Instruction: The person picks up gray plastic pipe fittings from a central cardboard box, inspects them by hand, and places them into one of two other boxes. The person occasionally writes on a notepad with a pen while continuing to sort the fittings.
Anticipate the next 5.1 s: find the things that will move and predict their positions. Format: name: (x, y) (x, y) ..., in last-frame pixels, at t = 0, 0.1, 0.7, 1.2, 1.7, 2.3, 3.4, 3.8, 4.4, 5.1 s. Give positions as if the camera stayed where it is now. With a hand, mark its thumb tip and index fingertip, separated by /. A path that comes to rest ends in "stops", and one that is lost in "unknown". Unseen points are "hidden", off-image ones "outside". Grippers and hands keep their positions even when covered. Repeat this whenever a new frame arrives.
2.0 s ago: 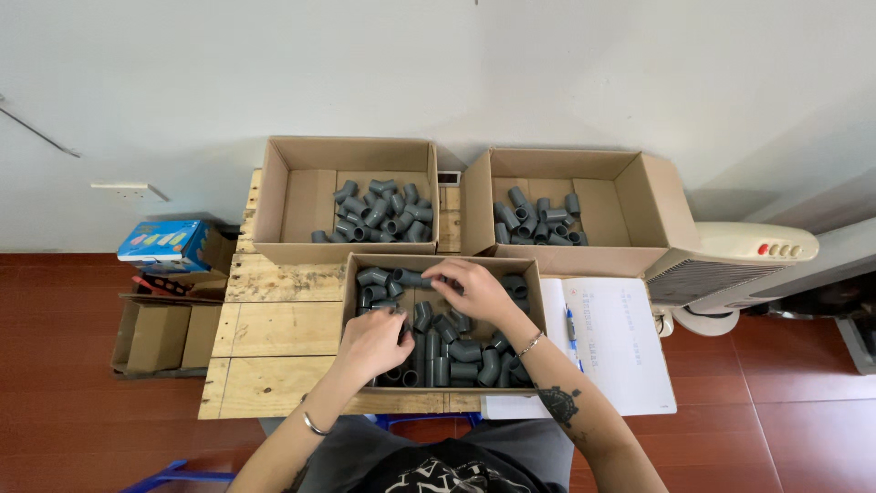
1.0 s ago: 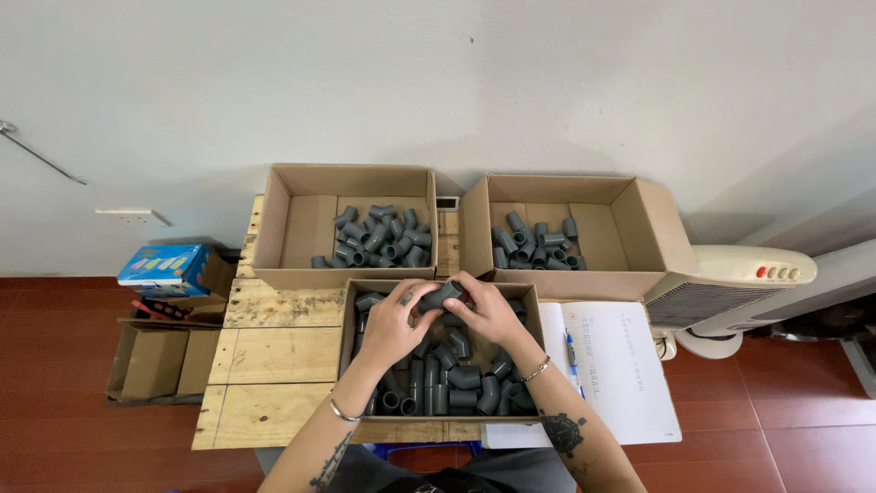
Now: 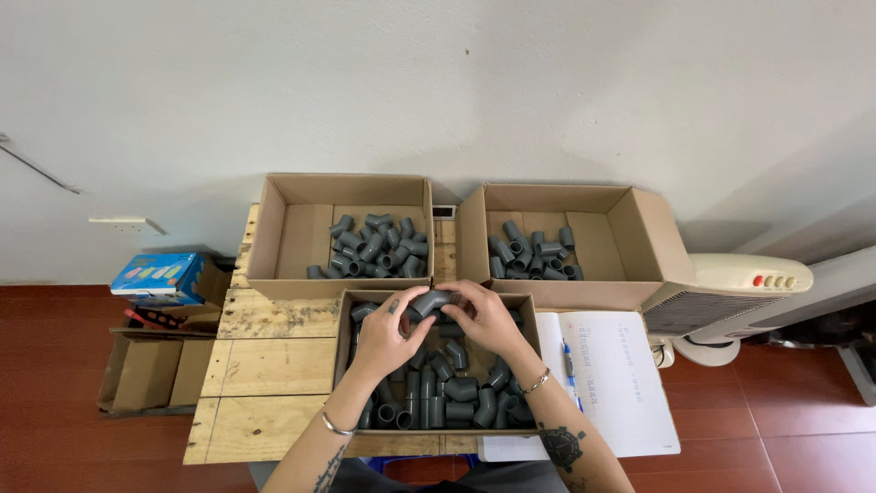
gray plastic elbow pipe fitting: (430, 301) (429, 302) (426, 309) (426, 310) (425, 309) (424, 310) (423, 308) (420, 308) (426, 322) (433, 317)
left hand: (429, 318)/(427, 288) (425, 316)/(426, 290) (427, 316)/(427, 293) (429, 318)/(426, 294) (429, 317)/(427, 295) (429, 317)/(427, 295) (430, 316)/(425, 296) (432, 320)/(421, 304) (431, 314)/(418, 323) (428, 317)/(420, 331)
right hand: (443, 308)/(438, 288) (440, 310)/(437, 290) (439, 321)/(431, 293) (439, 321)/(432, 294) (441, 323)/(434, 297) (442, 322)/(434, 294) (440, 324)/(434, 298) (437, 335)/(431, 290) (434, 346)/(427, 301) (435, 335)/(433, 303)

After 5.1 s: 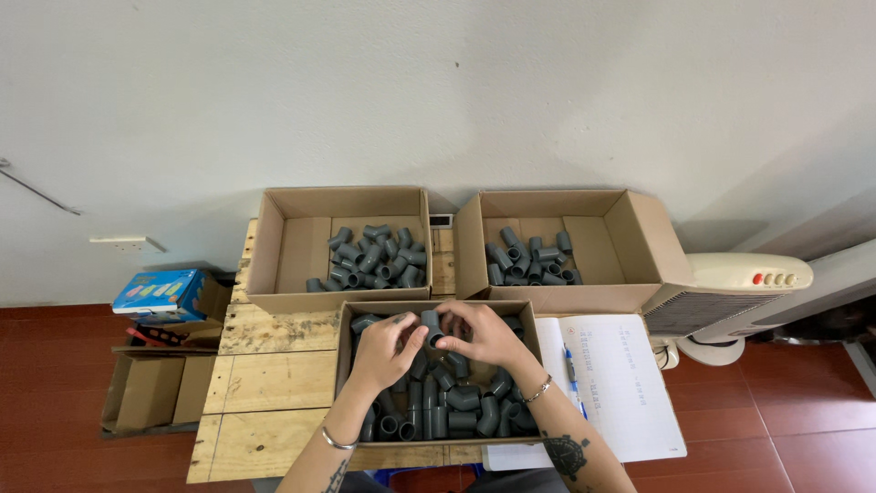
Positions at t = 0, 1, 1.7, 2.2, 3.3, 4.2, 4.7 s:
left hand: (426, 327)/(418, 341) (442, 344)/(434, 323) (434, 336)/(429, 315) (442, 338)/(432, 324) (443, 339)/(426, 336) stops
right hand: (433, 345)/(431, 312) (439, 328)/(443, 330) (440, 329)/(434, 304) (439, 330)/(440, 313) (441, 325)/(443, 324) stops

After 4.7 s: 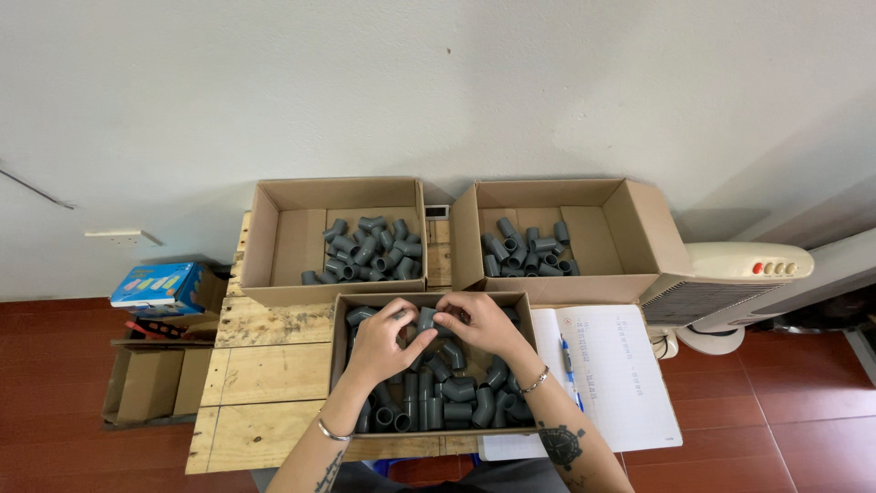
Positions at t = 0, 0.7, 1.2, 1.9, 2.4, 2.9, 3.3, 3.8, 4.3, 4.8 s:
left hand: (435, 331)/(416, 331) (430, 329)/(426, 311) (430, 331)/(423, 312) (431, 332)/(425, 313) (426, 331)/(425, 309) (431, 328)/(418, 309) (430, 324)/(419, 315) (427, 322)/(416, 314) (419, 311)/(417, 316) (413, 311)/(415, 318)
right hand: (433, 315)/(436, 317) (437, 313)/(432, 310) (440, 322)/(425, 299) (434, 318)/(434, 307) (432, 320)/(433, 316) (438, 320)/(432, 311) (438, 321)/(436, 312) (436, 329)/(433, 307) (433, 336)/(428, 297) (432, 337)/(428, 296)

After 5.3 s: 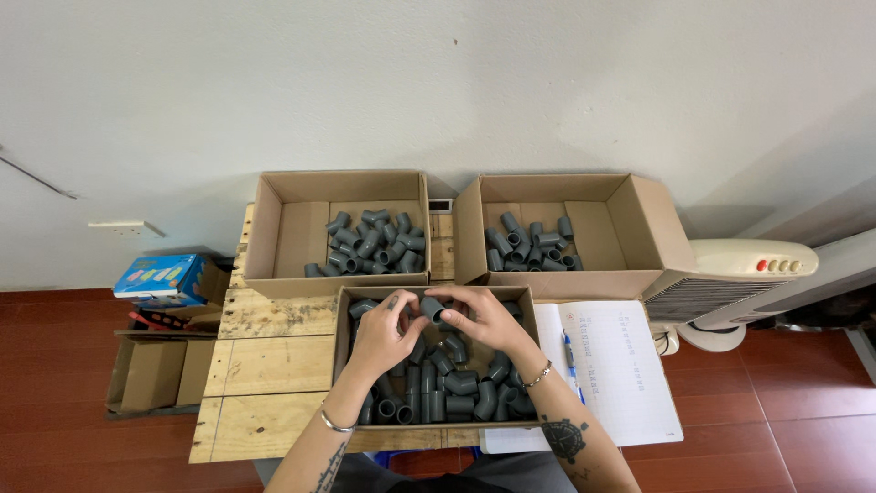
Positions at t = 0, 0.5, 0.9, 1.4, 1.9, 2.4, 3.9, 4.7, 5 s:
right hand: (439, 311)/(427, 290) (444, 310)/(424, 298) (451, 309)/(422, 297) (444, 320)/(421, 292) (440, 318)/(426, 298) (433, 322)/(432, 306) (437, 307)/(436, 306) (432, 315)/(424, 295) (431, 326)/(425, 305)

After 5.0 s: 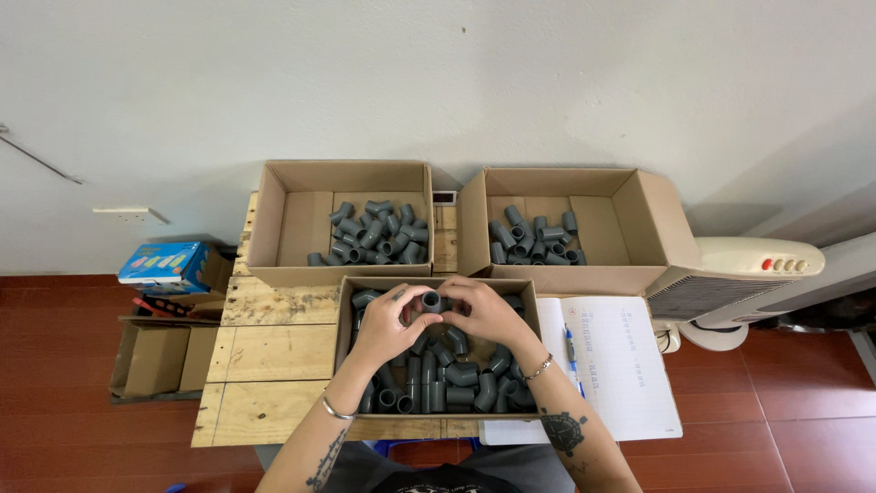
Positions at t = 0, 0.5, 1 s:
left hand: (439, 315)/(433, 293) (432, 310)/(427, 286) (429, 303)/(421, 278)

